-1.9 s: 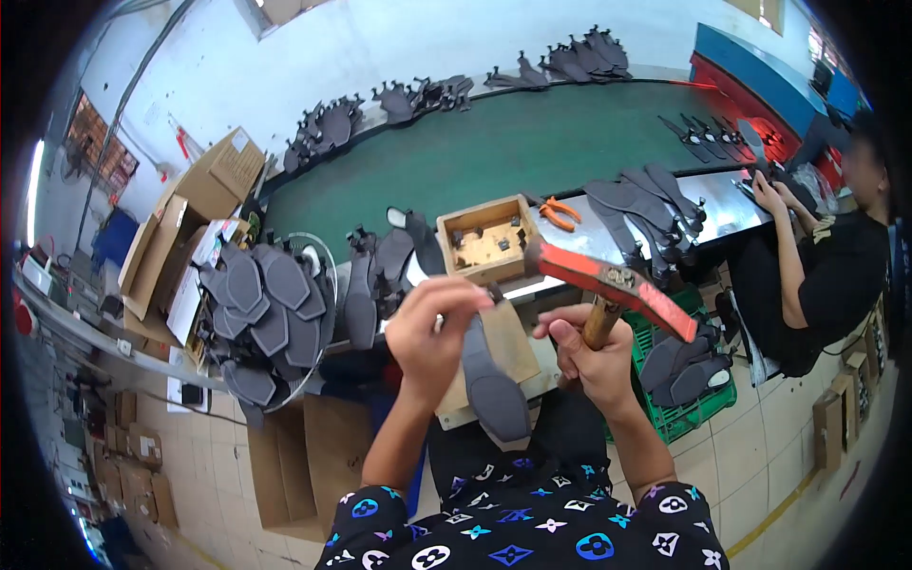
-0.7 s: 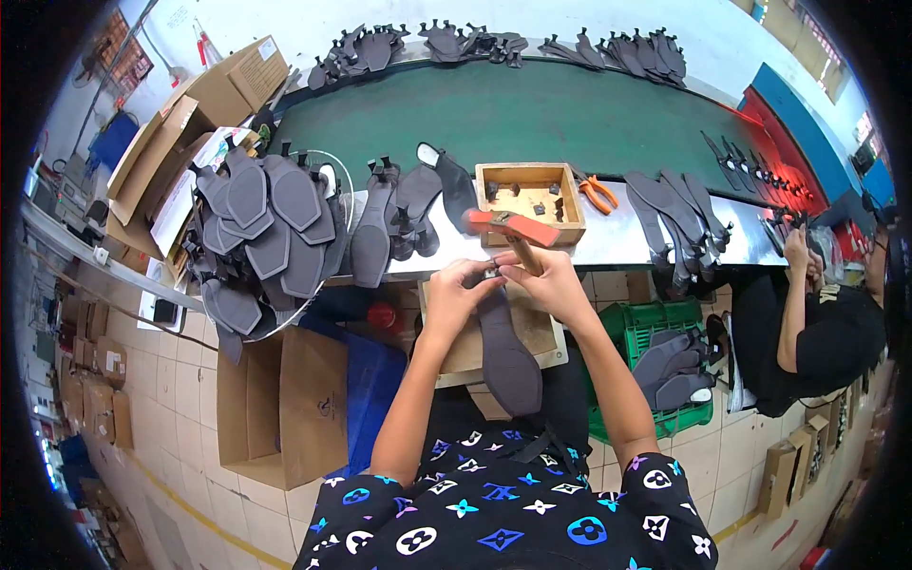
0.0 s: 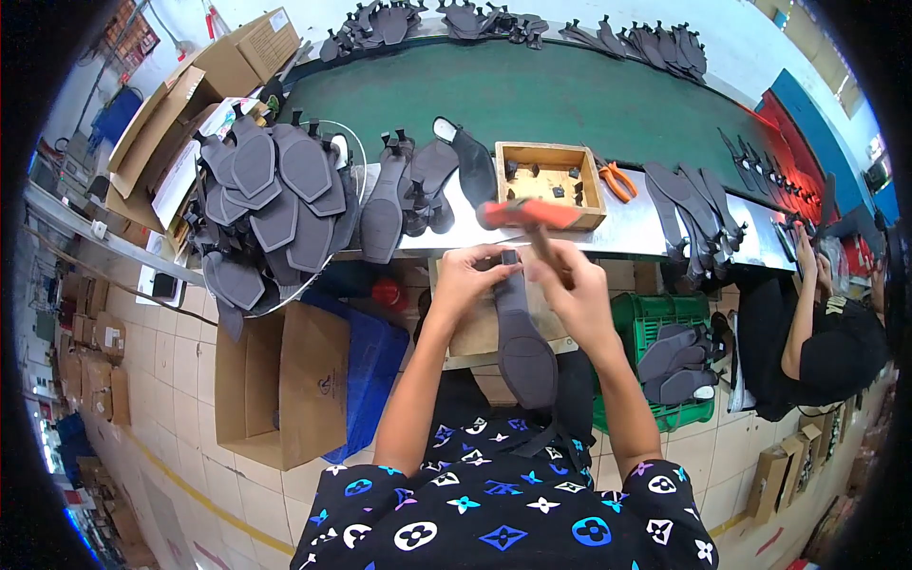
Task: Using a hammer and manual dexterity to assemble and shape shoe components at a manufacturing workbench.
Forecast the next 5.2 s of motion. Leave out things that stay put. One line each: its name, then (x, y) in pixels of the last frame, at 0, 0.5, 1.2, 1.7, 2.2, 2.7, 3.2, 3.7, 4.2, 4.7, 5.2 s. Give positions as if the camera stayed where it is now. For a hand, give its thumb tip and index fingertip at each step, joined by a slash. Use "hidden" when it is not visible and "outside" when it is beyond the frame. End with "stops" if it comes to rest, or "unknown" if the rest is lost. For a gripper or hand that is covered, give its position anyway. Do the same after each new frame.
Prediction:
red-headed hammer with wooden handle: (540, 235) (554, 256) (663, 306) (516, 293) (513, 320) (513, 320) (513, 320) (513, 320) (513, 320) (649, 394) (653, 362)
dark heeled shoe sole: (522, 338) (521, 337) (518, 336) (518, 436) (519, 495) (545, 485) (687, 370) (680, 362) stops
dark heeled shoe sole: hidden hidden hidden hidden hidden hidden hidden (726, 239) (597, 358) (553, 326) (615, 366)
small black heel tip: (509, 258) (509, 258) (506, 261) (530, 365) (558, 442) hidden hidden hidden hidden hidden hidden
left hand: (509, 268)/(510, 250) (509, 270)/(512, 257) (506, 296)/(500, 240) (530, 392)/(528, 392) (538, 461)/(553, 460) (550, 436)/(556, 424) (595, 381)/(597, 327) (592, 376)/(598, 328) (503, 325)/(467, 289) (502, 279)/(458, 235) (556, 180)/(547, 177)
right hand: (533, 273)/(533, 251) (554, 303)/(560, 265) (576, 313)/(583, 280) (537, 324)/(534, 289) (560, 452)/(545, 427) (559, 425)/(537, 394) (742, 369)/(747, 359) (713, 209)/(721, 210) (586, 319)/(562, 248) (630, 396)/(632, 388) (634, 359)/(641, 343)

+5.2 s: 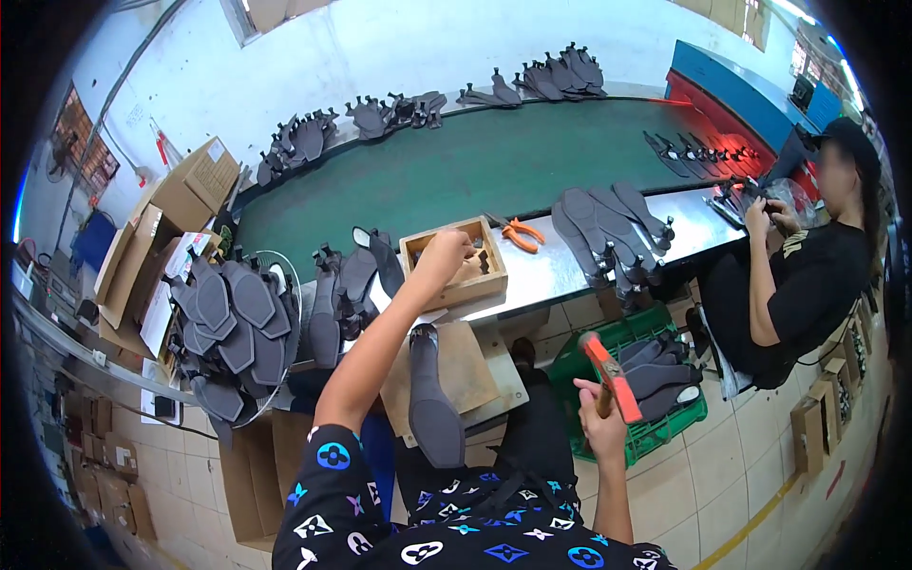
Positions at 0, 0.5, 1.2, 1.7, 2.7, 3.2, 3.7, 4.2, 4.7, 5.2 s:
red-headed hammer with wooden handle: (607, 390) (521, 319) (442, 320) (425, 346) (461, 361) (495, 324) (437, 379) stops
dark heeled shoe sole: (432, 403) (432, 403) (425, 416) (435, 416) (442, 415) (445, 420) (440, 493) (454, 513) (460, 511) (346, 299)
small black heel tip: hidden (470, 323) (428, 343) (429, 344) (430, 347) (440, 363) (455, 439) (469, 464) (473, 458) hidden
left hand: (473, 251)/(465, 250) (461, 325)/(462, 327) (433, 354)/(425, 342) (431, 356)/(423, 343) (445, 377)/(387, 315) (439, 381)/(439, 369) (453, 460)/(474, 473) (466, 481)/(490, 497) (471, 477)/(489, 495) (281, 335)/(288, 329)
right hand: (585, 393)/(589, 376) (473, 338)/(476, 322) (437, 343)/(435, 329) (445, 355)/(436, 341) (467, 384)/(464, 360) (493, 353)/(487, 325) (462, 423)/(441, 434) (476, 449)/(444, 468) (482, 436)/(457, 467) (545, 377)/(530, 375)

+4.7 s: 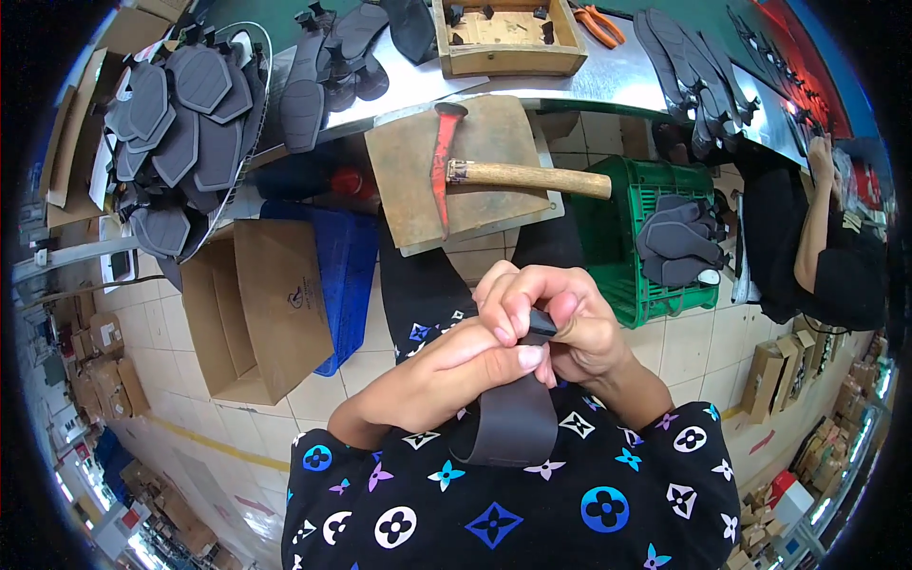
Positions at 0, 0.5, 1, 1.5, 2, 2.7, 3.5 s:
red-headed hammer with wooden handle: (487, 174) (487, 174) (487, 174) (487, 174) (487, 174) (663, 265) (760, 136)
dark heeled shoe sole: (514, 409) (344, 53) (335, 13) stops
dark heeled shoe sole: hidden hidden hidden (745, 35) (238, 111) (512, 246) (512, 246)
left hand: (529, 351)/(544, 376) (225, 119)/(241, 108) unknown
right hand: (584, 299)/(514, 335) (623, 212)/(598, 202) (727, 130)/(720, 123) (724, 34)/(711, 31) (476, 220)/(511, 124) (627, 265)/(617, 264) (647, 158)/(601, 124)

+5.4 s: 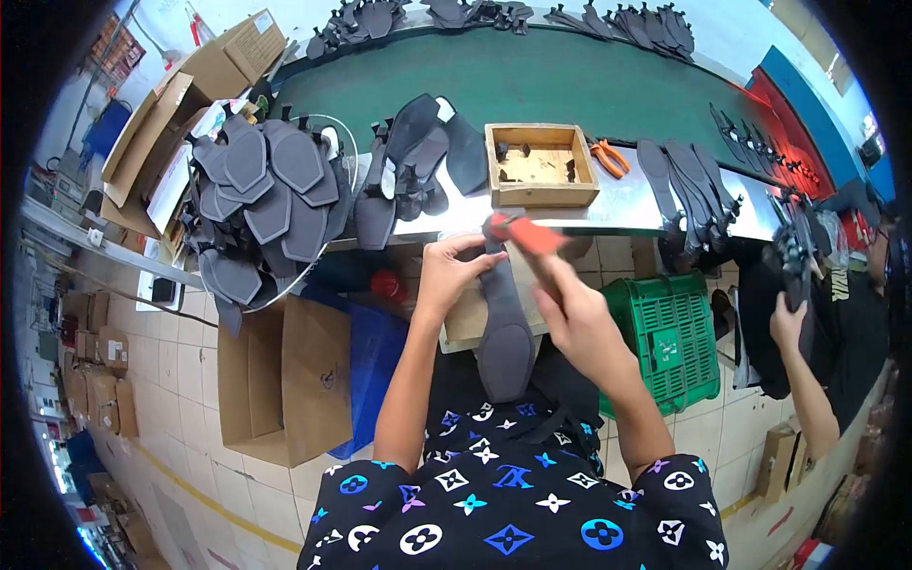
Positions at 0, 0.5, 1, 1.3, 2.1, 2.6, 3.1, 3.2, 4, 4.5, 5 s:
red-headed hammer with wooden handle: (536, 251) (565, 257) (547, 249) (516, 290) (524, 297) stops
dark heeled shoe sole: (503, 325) (507, 326) (521, 372) (532, 418) (535, 448) (550, 431) (520, 360) (515, 379) (566, 294) (466, 163) (466, 163)
dark heeled shoe sole: hidden hidden (655, 183) (655, 183) (655, 183) (655, 183) (655, 183) (655, 183) (655, 183) (655, 184) (436, 291)
small black heel tip: (493, 244) (494, 254) (517, 301) (538, 341) (539, 372) hidden hidden hidden hidden hidden hidden
left hand: (497, 258)/(493, 244) (499, 286)/(467, 223) (517, 323)/(524, 313) (533, 361)/(548, 366) (540, 387)/(562, 396) (549, 389)/(557, 376) (563, 403)/(561, 344) (537, 393)/(541, 378) (535, 343)/(534, 339) (478, 225)/(457, 178) (423, 271)/(385, 239)
right hand: (535, 293)/(540, 247) (558, 295)/(558, 242) (564, 278)/(564, 234) (529, 314)/(522, 280) (556, 373)/(516, 368) (560, 357)/(548, 358) (572, 335)/(559, 316) (545, 359)/(537, 353) (712, 344)/(708, 336) (660, 184)/(667, 184) (522, 309)/(550, 277)

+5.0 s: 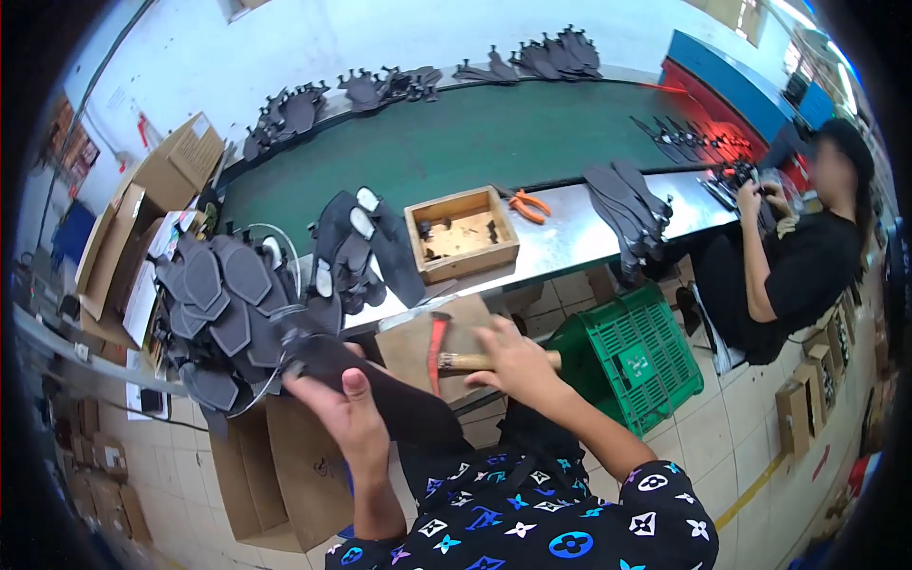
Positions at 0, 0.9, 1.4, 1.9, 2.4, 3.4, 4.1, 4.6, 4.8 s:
red-headed hammer with wooden handle: (467, 362) (601, 358) (605, 289) (527, 316) (461, 276) (467, 300) (566, 319) (481, 334) (523, 310)
dark heeled shoe sole: (368, 385) (453, 396) (453, 396) (453, 396) (449, 386) (458, 389) (455, 390) (461, 390) (461, 402)
small black heel tip: hidden hidden (496, 321) (461, 347) (431, 312) (434, 322) (431, 323) (437, 320) (439, 339)
left hand: (351, 371)/(319, 347) (438, 222)/(436, 219) (478, 336)/(475, 310) (445, 352)/(453, 344) (437, 326)/(429, 314) (437, 334)/(433, 316) (444, 349)/(398, 291) (444, 350)/(431, 315) (437, 354)/(435, 332)
right hand: (468, 374)/(487, 338) (575, 363)/(577, 376) (531, 330)/(521, 303) (467, 364)/(463, 343) (448, 317)/(443, 310) (469, 340)/(469, 315) (530, 376)/(530, 339) (486, 367)/(485, 352) (504, 353)/(497, 332)

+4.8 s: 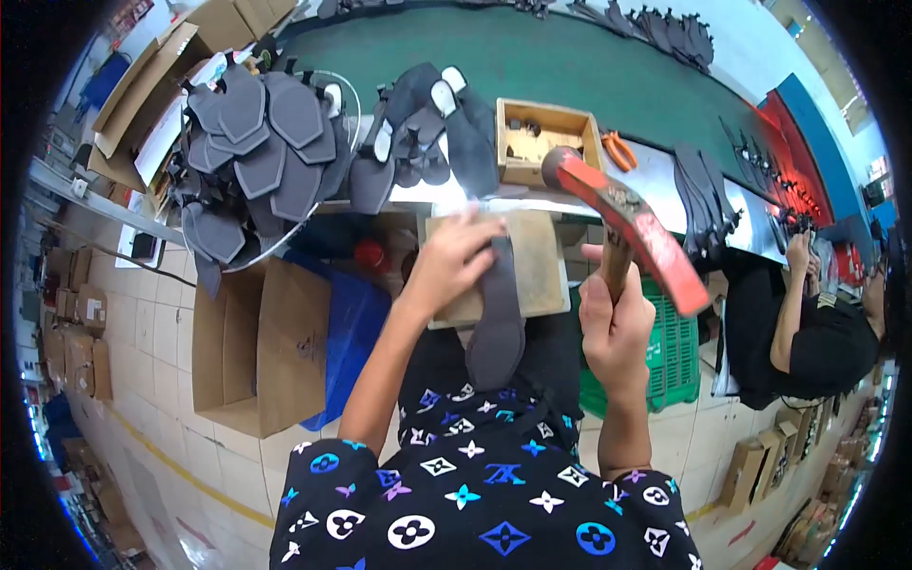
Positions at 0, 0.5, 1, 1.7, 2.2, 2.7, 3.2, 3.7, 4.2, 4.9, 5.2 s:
red-headed hammer with wooden handle: (620, 242) (495, 293) (495, 293) (495, 293) (495, 293) (495, 293) (516, 329) (625, 363) (671, 393) (716, 271) (691, 288)
dark heeled shoe sole: (497, 316) (512, 426) (516, 489) (662, 355) (656, 343) stops
dark heeled shoe sole: hidden hidden hidden (728, 197) (700, 205) (539, 202) (542, 264) (520, 283) (524, 264) stops
small black heel tip: (500, 241) (531, 344) (581, 431) hidden hidden hidden hidden hidden hidden hidden hidden
small black heel tip: hidden hidden hidden hidden hidden hidden hidden hidden hidden (625, 243) (578, 276)
left hand: (492, 257)/(497, 232) (530, 372)/(540, 378) (557, 455)/(569, 465) (603, 306)/(588, 244) (578, 294)/(576, 252) (500, 214)/(478, 156) (480, 215)/(470, 197) (492, 235)/(461, 187) (558, 148)/(561, 146) (600, 239)/(605, 253) (561, 276)/(580, 279)
right hand: (590, 278)/(588, 253) (542, 342)/(522, 308) (593, 453)/(572, 410) (680, 345)/(679, 336) (697, 197)/(704, 204) (571, 182)/(531, 154) (531, 359)/(539, 336) (600, 391)/(606, 400) (644, 387)/(645, 400) (633, 290)/(642, 244) (573, 296)/(589, 265)

